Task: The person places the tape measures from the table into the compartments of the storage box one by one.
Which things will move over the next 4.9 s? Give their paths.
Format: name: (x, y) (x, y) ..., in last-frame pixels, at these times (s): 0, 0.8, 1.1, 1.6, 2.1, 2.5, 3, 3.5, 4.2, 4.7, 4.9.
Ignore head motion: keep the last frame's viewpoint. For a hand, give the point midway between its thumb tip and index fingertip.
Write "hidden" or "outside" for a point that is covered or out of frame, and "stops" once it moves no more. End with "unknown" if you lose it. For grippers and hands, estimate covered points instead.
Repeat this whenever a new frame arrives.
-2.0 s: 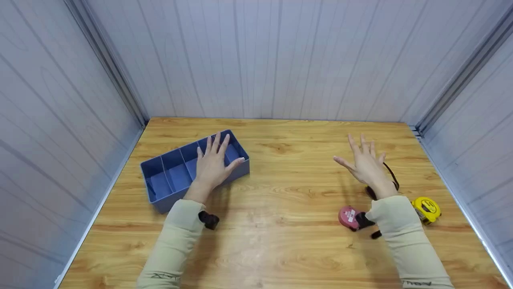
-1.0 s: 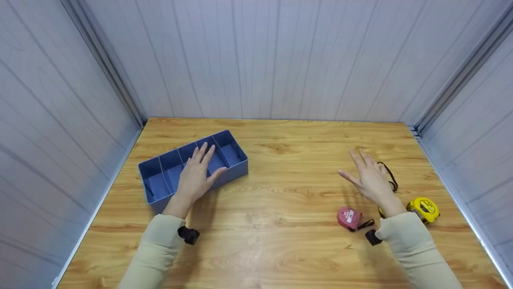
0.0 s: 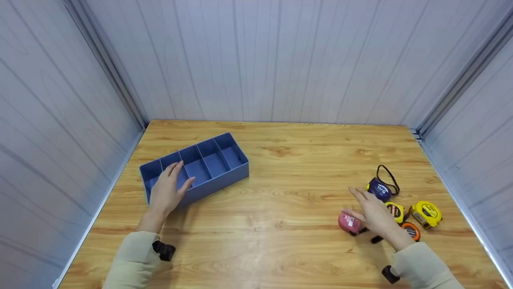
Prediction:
blue compartment storage box: (195, 174) (195, 174) (195, 174) (195, 174) (195, 174) (195, 174) (195, 174) (195, 173) (201, 174) (209, 173) (211, 173)
left hand: (185, 169) (155, 176) (148, 180) (140, 185) (139, 187) (143, 188) (145, 188) (144, 190) (149, 190) (156, 188) (159, 187)
right hand: (343, 197) (345, 212) (343, 214) (344, 216) stops

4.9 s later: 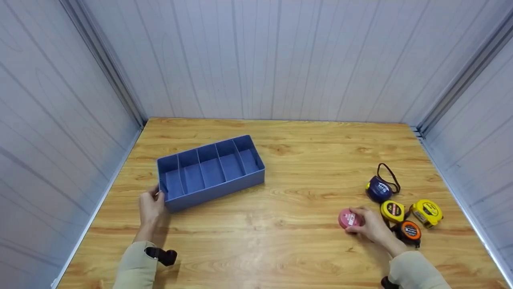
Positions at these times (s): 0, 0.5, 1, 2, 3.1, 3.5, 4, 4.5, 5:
blue compartment storage box: (211, 172) (220, 171) (227, 171) (245, 171) (268, 172) (274, 173) (283, 174) (288, 176) (288, 176)
left hand: (158, 186) (166, 183) (174, 180) (192, 177) (215, 174) (221, 174) (229, 174) (235, 174) (235, 175)

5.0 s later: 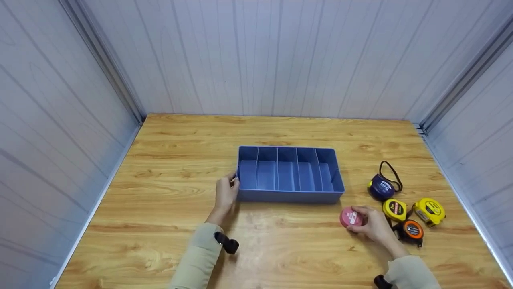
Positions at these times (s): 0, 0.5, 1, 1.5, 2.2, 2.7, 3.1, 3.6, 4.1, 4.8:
pink tape measure: (351, 218) (352, 215) (350, 214) (342, 211) (326, 203) (315, 197) (305, 193) (296, 185) (287, 177) (274, 169)
right hand: (347, 216) (350, 213) (348, 212) (339, 210) (324, 202) (312, 196) (302, 191) (293, 183) (283, 175) (271, 167)

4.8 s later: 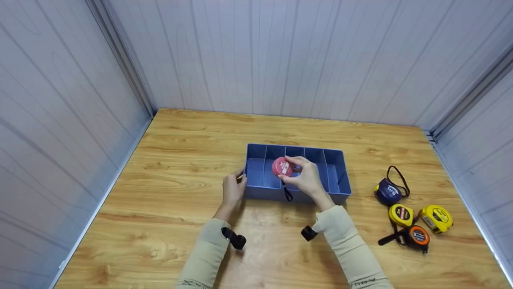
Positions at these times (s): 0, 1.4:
pink tape measure: (282, 167) (263, 156)
right hand: (279, 166) (259, 154)

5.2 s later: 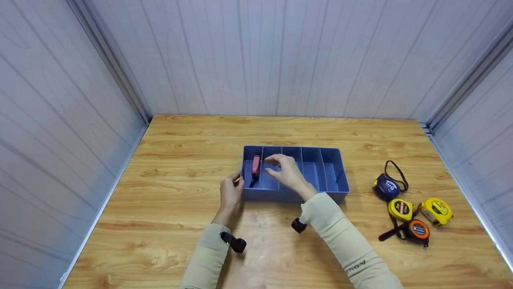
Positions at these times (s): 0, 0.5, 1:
right hand: (263, 164) (275, 166) (290, 168)

